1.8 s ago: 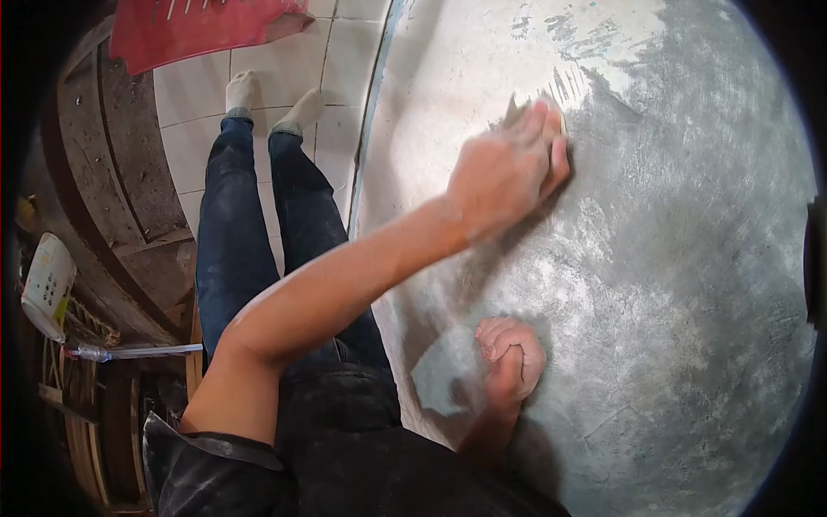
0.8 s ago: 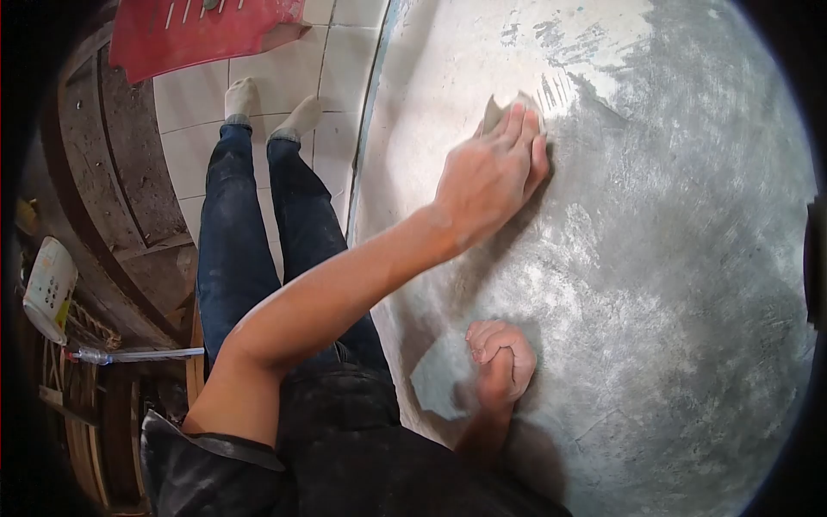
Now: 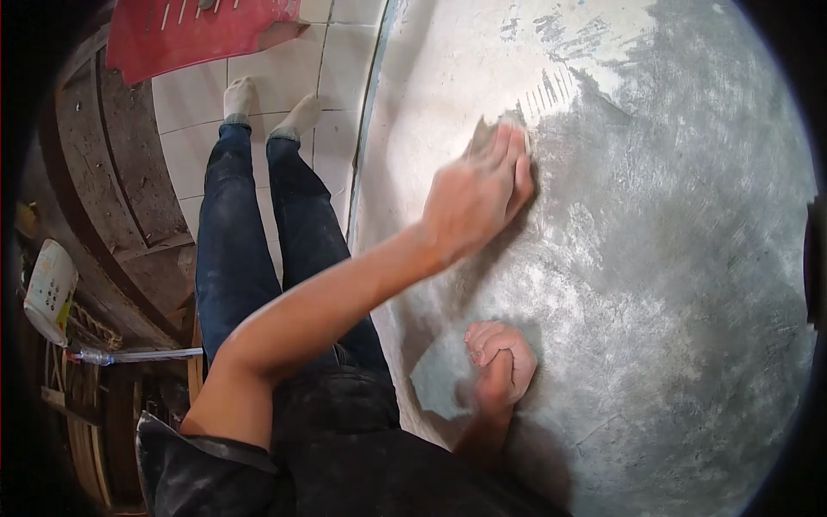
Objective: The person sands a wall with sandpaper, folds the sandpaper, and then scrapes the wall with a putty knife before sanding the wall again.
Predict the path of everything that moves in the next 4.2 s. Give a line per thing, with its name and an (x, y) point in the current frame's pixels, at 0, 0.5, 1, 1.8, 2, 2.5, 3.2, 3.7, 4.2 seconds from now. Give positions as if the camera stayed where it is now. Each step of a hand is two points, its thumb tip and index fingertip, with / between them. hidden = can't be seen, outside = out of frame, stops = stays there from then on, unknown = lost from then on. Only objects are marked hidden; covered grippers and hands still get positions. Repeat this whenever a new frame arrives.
folded sandpaper sheet: (499, 137) (484, 156) (464, 127) (501, 106) (505, 127) (509, 97) (509, 117) (501, 97) (522, 117)
left hand: (526, 163)/(513, 139) (503, 174)/(496, 156) (490, 136)/(475, 155) (539, 147)/(517, 97) (534, 166)/(520, 124) (540, 130)/(525, 98) (541, 146)/(524, 109) (537, 124)/(519, 98) (553, 153)/(536, 113)

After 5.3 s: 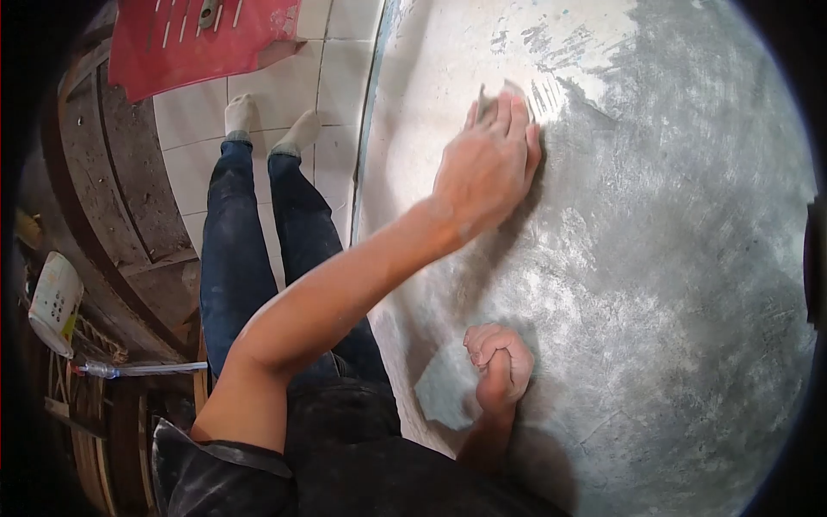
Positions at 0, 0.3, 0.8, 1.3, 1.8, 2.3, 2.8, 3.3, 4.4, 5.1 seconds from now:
folded sandpaper sheet: (499, 103) (505, 93) (521, 101) (518, 130) (531, 96) (517, 93) (311, 117) (137, 56) (227, 90) (252, 92)
putty knife with gray handle: (209, 6) (209, 6) (209, 6) (209, 6) (209, 6) (209, 6) (209, 6) (209, 6) (484, 89) (512, 79)
left hand: (536, 131)/(513, 103) (538, 124)/(520, 94) (555, 134)/(534, 103) (548, 171)/(535, 125) (559, 129)/(549, 89) (548, 128)/(538, 85) (295, 134)/(305, 126) (126, 76)/(131, 62) (231, 74)/(220, 81) (248, 79)/(243, 86)
right hand: (491, 348)/(481, 360) (490, 349)/(480, 360) (490, 349)/(482, 359) (476, 342)/(467, 351) (450, 328)/(430, 326) (411, 330)/(395, 317) (361, 276)/(353, 265) (200, 47)/(216, 40) (463, 183)/(462, 169) (478, 146)/(449, 144)

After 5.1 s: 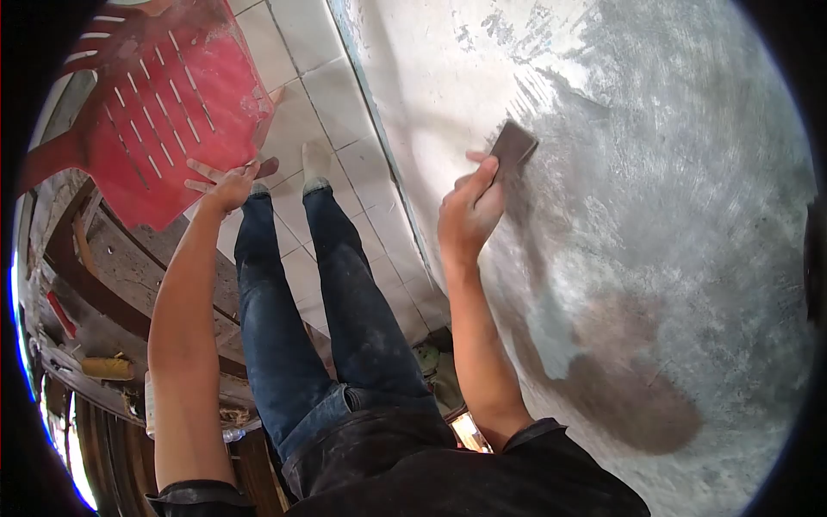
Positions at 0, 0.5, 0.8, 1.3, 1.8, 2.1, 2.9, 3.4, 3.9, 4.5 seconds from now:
putty knife with gray handle: (492, 168) (484, 166) (471, 177) (478, 150) (477, 181) (484, 150) (494, 169) (497, 128) (500, 174) (510, 168)
right hand: (490, 158)/(464, 159) (489, 148)/(458, 147) (478, 160)/(454, 160) (482, 126)/(455, 128) (483, 160)/(457, 157) (488, 127)/(463, 123) (506, 140)/(473, 131) (506, 102)/(480, 98) (507, 156)/(474, 148) (516, 144)/(483, 135)

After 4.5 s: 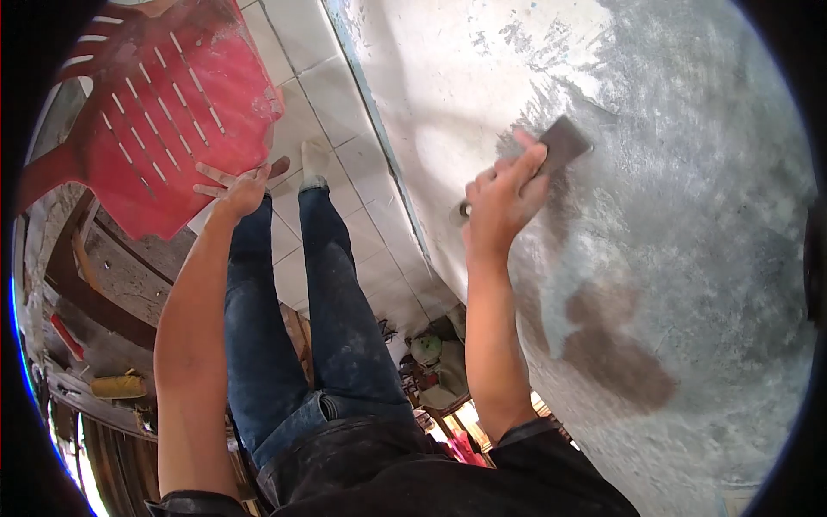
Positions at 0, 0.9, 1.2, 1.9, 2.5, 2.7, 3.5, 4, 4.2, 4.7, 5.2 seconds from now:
folded sandpaper sheet: (277, 168) (195, 254) (337, 168) (537, 132) (532, 111) (535, 135) (543, 139) (531, 98) (543, 121) (531, 104) (535, 110)
putty knife with gray handle: (530, 164) (211, 128) stops
left hand: (265, 165)/(260, 167) (190, 272)/(191, 255) (333, 202)/(337, 183) (561, 169)/(558, 126) (563, 142)/(560, 106) (568, 169)/(565, 129) (602, 176)/(557, 122) (632, 140)/(541, 73) (642, 171)/(554, 100) (635, 130)/(533, 72) (639, 150)/(542, 82)
right hand: (536, 144)/(504, 135) (231, 114)/(235, 91) unknown

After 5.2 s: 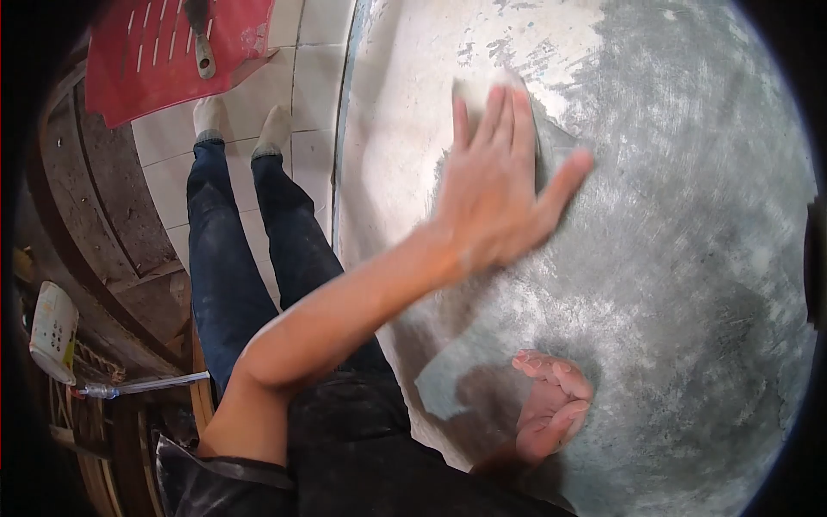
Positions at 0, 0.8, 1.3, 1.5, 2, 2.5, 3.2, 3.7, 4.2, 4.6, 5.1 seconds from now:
folded sandpaper sheet: (490, 106) (475, 149) (467, 107) (480, 140) (466, 137) (455, 113) (455, 114) (455, 148) (464, 109) (478, 104) (471, 134)
left hand: (594, 171)/(509, 90) (561, 210)/(493, 130) (564, 158)/(487, 92) (569, 223)/(501, 130) (539, 193)/(484, 122) (521, 156)/(468, 102) (529, 157)/(472, 100) (525, 200)/(471, 131) (545, 158)/(481, 91) (566, 184)/(500, 100) unknown

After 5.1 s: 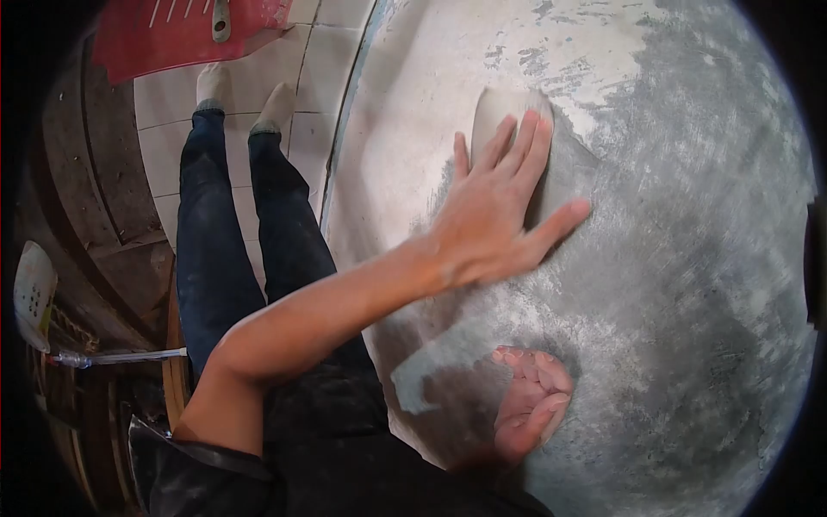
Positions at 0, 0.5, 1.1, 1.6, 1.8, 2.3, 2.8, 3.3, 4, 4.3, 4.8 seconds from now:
folded sandpaper sheet: (495, 139) (483, 168) (469, 135) (487, 140) (487, 97) (500, 100) (541, 109) (560, 84) (558, 88) (551, 103) (546, 75)

